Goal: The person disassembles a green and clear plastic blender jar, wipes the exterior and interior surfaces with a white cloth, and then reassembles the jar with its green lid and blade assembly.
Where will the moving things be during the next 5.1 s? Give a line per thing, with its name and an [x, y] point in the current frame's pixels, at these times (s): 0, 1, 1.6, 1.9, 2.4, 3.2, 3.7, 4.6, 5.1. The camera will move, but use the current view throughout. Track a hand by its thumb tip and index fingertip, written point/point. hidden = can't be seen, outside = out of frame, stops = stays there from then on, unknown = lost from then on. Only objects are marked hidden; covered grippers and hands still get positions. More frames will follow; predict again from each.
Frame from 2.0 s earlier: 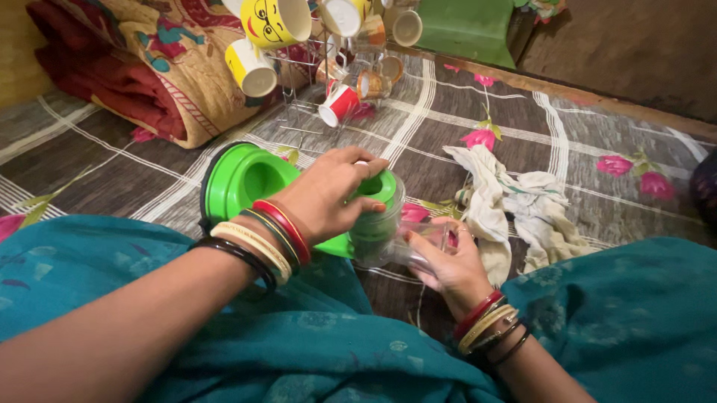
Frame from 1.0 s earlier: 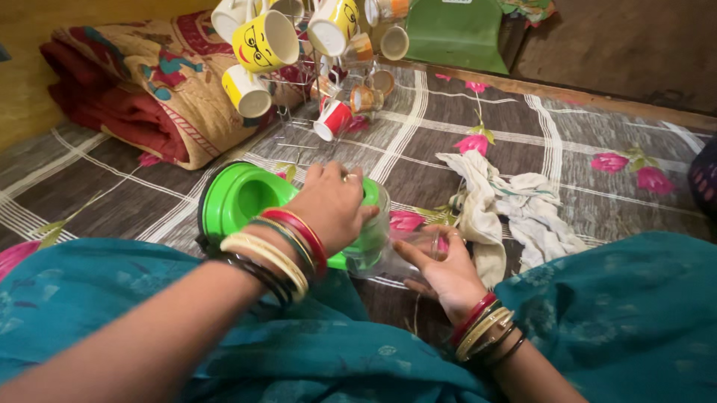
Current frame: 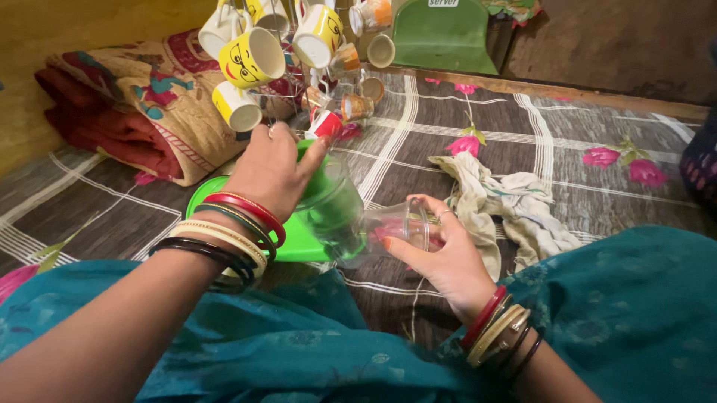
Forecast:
green juicer body with clear chamber: [294, 237] [284, 244] [287, 252] [287, 252] [287, 252] [288, 222] [290, 214] [304, 221] [313, 188]
green spiral auger: [319, 185] [267, 159] [293, 158] [300, 154] [391, 184] [425, 226] [457, 239] [420, 231] [419, 225]
left hand: [301, 166]/[321, 137] [218, 154]/[253, 158] [251, 158]/[280, 161] [262, 154]/[298, 156] [357, 198]/[358, 171] [383, 257]/[354, 185] [383, 207]/[332, 151] [259, 208]/[237, 201] [272, 204]/[242, 211]
right hand: [391, 244]/[408, 199] [413, 270]/[417, 233] [390, 233]/[417, 182] [389, 201]/[405, 168] [440, 175]/[420, 170] [450, 198]/[426, 210] [457, 243]/[459, 239] [427, 253]/[434, 229] [399, 253]/[401, 222]

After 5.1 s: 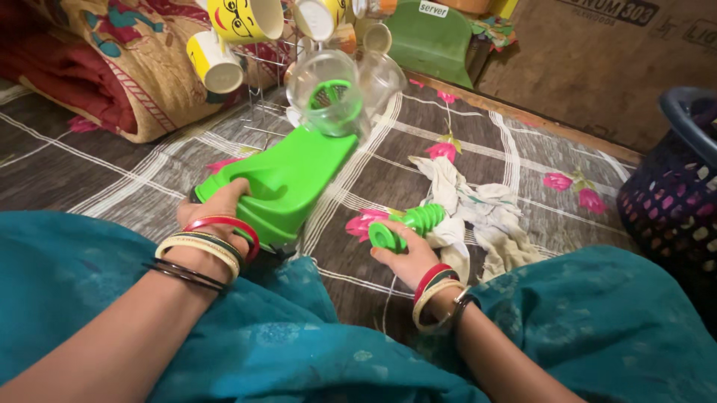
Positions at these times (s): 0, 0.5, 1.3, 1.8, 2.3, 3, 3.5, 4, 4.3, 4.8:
green juicer body with clear chamber: [294, 170] [311, 178] [314, 184] [329, 197] [352, 179] [353, 184] [353, 198] [346, 194] [347, 199] [359, 194]
green spiral auger: [409, 224] [430, 206] stops
white cloth: [476, 213] [453, 204] [591, 123] [520, 197] [502, 192] [536, 245] [504, 258] [452, 236] [439, 247] [470, 207]
left hand: [249, 180]/[208, 182] [280, 190]/[208, 172] [264, 151]/[220, 169] [329, 208]/[272, 170] [292, 190]/[283, 182] [315, 202]/[284, 187] [325, 153]/[322, 150] [299, 155]/[307, 158] [307, 162]/[317, 165] [304, 155]/[317, 156]
right hand: [372, 248]/[378, 218] [470, 207]/[479, 185] [663, 79]/outside [380, 184]/[424, 146] [329, 216]/[347, 188] [365, 216]/[353, 203] [364, 223]/[347, 218] [341, 242]/[339, 214] [356, 232]/[369, 248] [315, 216]/[328, 185]

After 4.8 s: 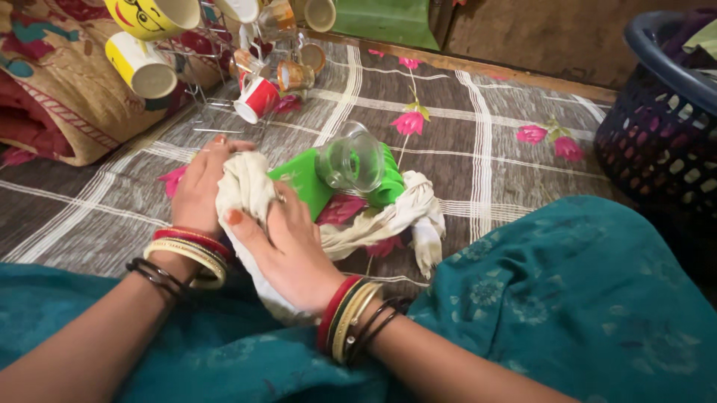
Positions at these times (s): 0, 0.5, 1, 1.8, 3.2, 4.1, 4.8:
green juicer body with clear chamber: [298, 182] [283, 186] [286, 193] [275, 191] [282, 192] [289, 194] [279, 188]
white cloth: [249, 207] [302, 251] [312, 274] [300, 261] [304, 268] [311, 266] [299, 254]
left hand: [224, 151]/[245, 149] [208, 144]/[234, 149] [211, 144]/[241, 153] [209, 146]/[236, 154] [198, 165]/[176, 178] [212, 166]/[203, 170] [209, 164]/[204, 170]
right hand: [234, 218]/[253, 180] [298, 227]/[302, 241] [269, 206]/[261, 224] [262, 232]/[257, 222] [264, 218]/[255, 235] [276, 244]/[295, 244] [263, 231]/[262, 228]

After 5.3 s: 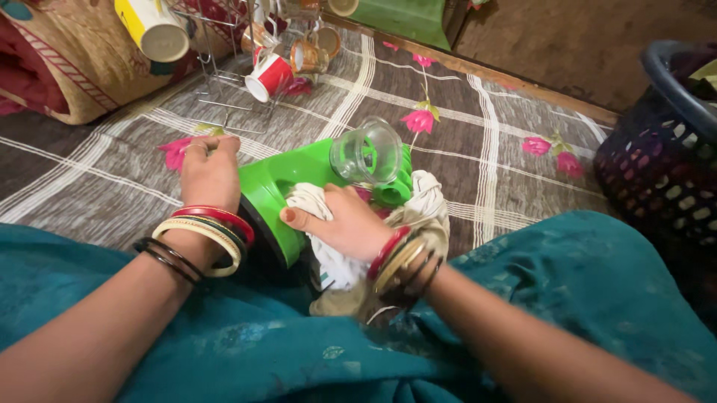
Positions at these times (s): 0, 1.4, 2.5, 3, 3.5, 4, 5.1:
green juicer body with clear chamber: [298, 171] [310, 155] [318, 152] [295, 163] [303, 146] [302, 167] [272, 145]
white cloth: [325, 244] [251, 190] [231, 161] [277, 228] [230, 189] [316, 233] [316, 190]
left hand: [233, 139]/[227, 141] [179, 116]/[223, 117] [175, 114]/[224, 115] [193, 124]/[220, 137] [190, 139]/[223, 139] [197, 169]/[246, 179] [231, 126]/[227, 110]
right hand: [285, 217]/[302, 213] [217, 165]/[216, 141] [224, 175]/[228, 140] [245, 283]/[267, 217] [197, 161]/[228, 148] [289, 232]/[286, 235] [332, 188]/[316, 192]

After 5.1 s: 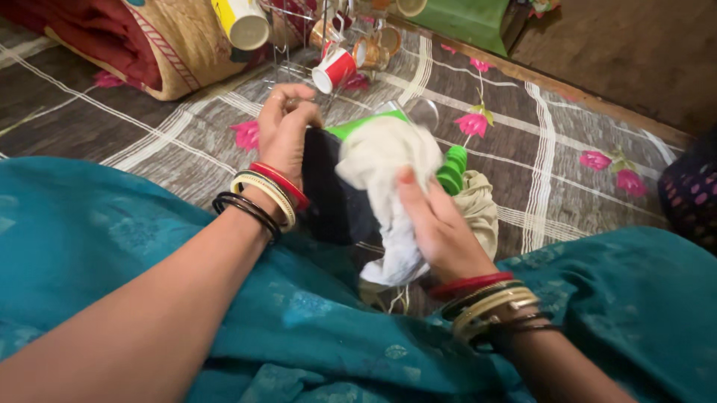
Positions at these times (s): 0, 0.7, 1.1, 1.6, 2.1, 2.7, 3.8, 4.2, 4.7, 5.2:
green juicer body with clear chamber: [345, 134] [353, 128] [336, 103] [355, 146] [341, 145] [316, 157] [364, 155] [358, 154] [349, 168] [363, 163]
white cloth: [387, 179] [371, 211] [367, 149] [347, 211] [369, 172] [350, 149] [426, 229] [419, 181] [353, 115] [406, 175]
left hand: [312, 113]/[310, 99] [252, 141]/[268, 167] [261, 85]/[277, 100] [246, 92]/[273, 105] [259, 105]/[267, 113] [266, 108]/[272, 115] [293, 92]/[289, 91] [321, 116]/[283, 130] [286, 116]/[284, 134] [291, 128]/[293, 144]
right hand: [405, 177]/[384, 181] [380, 211]/[376, 193] [358, 162]/[354, 145] [344, 194]/[349, 185] [367, 144]/[383, 154] [327, 134]/[364, 131] [432, 239]/[428, 220] [427, 160]/[420, 139] [351, 139]/[365, 149] [385, 165]/[427, 132]

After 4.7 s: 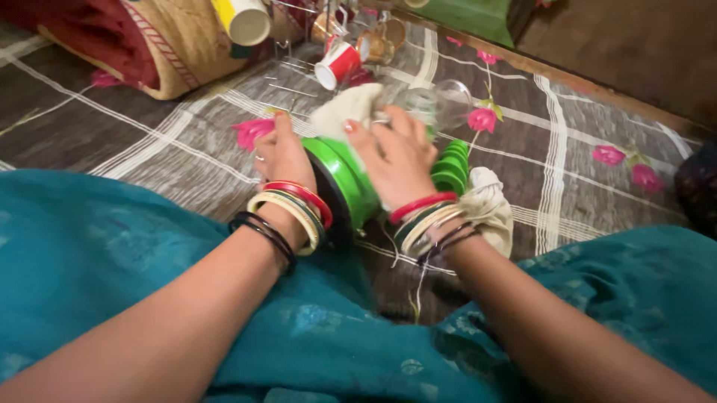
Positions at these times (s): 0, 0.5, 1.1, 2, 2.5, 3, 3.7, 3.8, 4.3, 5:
green juicer body with clear chamber: [350, 168] [364, 163] [341, 176] [395, 149] [369, 170] [390, 153] [356, 162] [394, 145] [404, 153] [415, 174]
white cloth: [353, 114] [409, 175] [351, 144] [332, 160] [394, 133] [353, 155] [424, 175] [393, 154] [380, 164] [384, 164]
left hand: [284, 116]/[283, 134] [290, 128]/[292, 145] [280, 135]/[294, 138] [284, 141]/[306, 147] [292, 140]/[295, 147] [286, 146]/[301, 155] [280, 142]/[304, 151] [281, 143]/[306, 152] [298, 138]/[326, 150] [344, 145]/[332, 113]
right hand: [351, 138]/[365, 149] [387, 165]/[430, 130] [334, 117]/[348, 94] [323, 170]/[313, 151] [384, 126]/[387, 117] [336, 196]/[326, 174] [405, 164]/[403, 147] [375, 182]/[373, 166] [368, 181]/[363, 168] [352, 200]/[350, 173]

